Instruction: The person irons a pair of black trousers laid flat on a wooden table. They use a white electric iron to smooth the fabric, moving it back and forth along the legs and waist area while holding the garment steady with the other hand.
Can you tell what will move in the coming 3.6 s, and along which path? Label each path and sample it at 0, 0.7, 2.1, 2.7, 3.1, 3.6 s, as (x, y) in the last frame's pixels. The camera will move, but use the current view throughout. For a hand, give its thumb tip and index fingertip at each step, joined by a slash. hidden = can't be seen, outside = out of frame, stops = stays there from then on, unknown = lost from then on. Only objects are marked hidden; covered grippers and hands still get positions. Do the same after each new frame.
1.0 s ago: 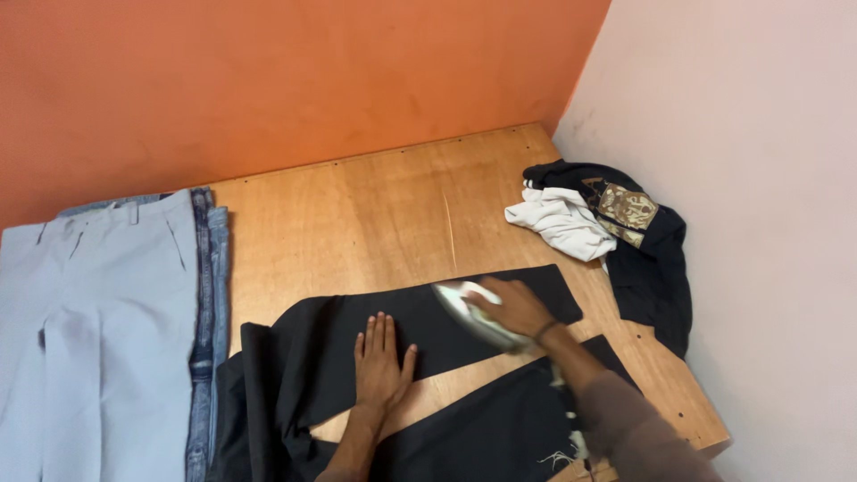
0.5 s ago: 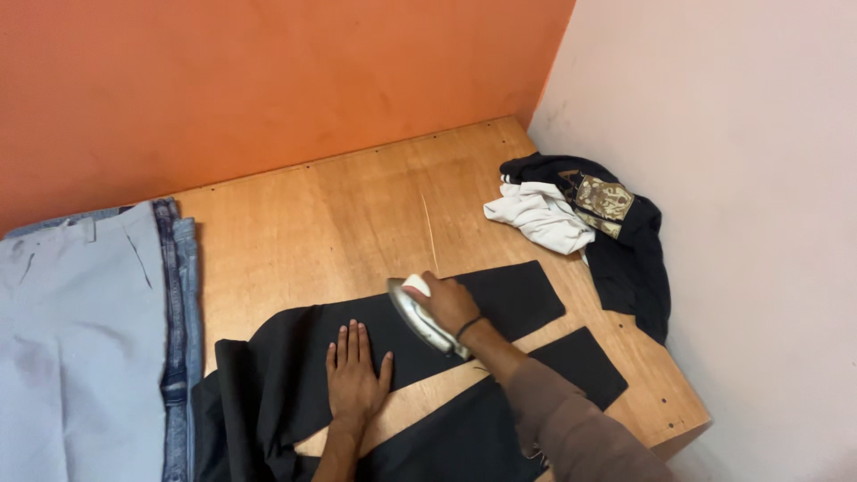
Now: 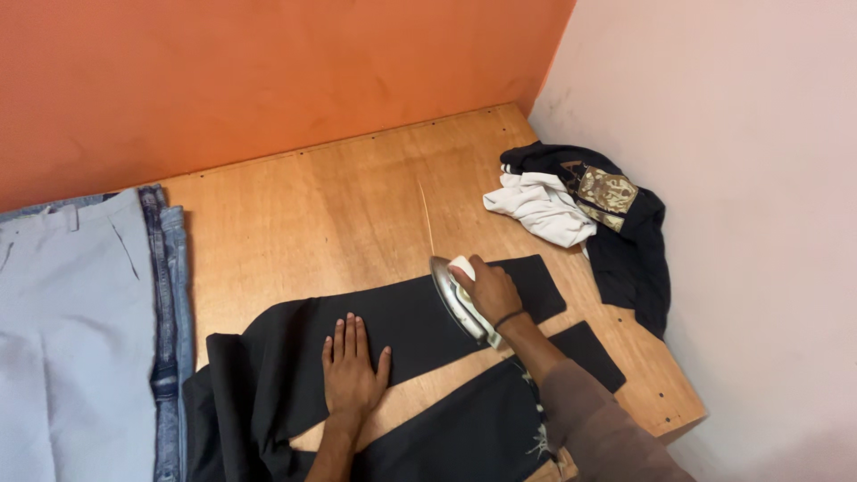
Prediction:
white electric iron: (463, 301) (503, 310) (599, 292) (603, 303) stops
black trousers: (321, 375) (321, 375) (321, 375) (321, 375) (321, 375) (361, 403)
left hand: (385, 348)/(355, 318) (387, 349)/(357, 319) (391, 351)/(361, 319) outside outside (248, 443)/(186, 394)
right hand: (451, 268)/(469, 270) (493, 277)/(506, 276) (596, 258)/(609, 264) (508, 298)/(520, 283) outside (340, 376)/(328, 382)

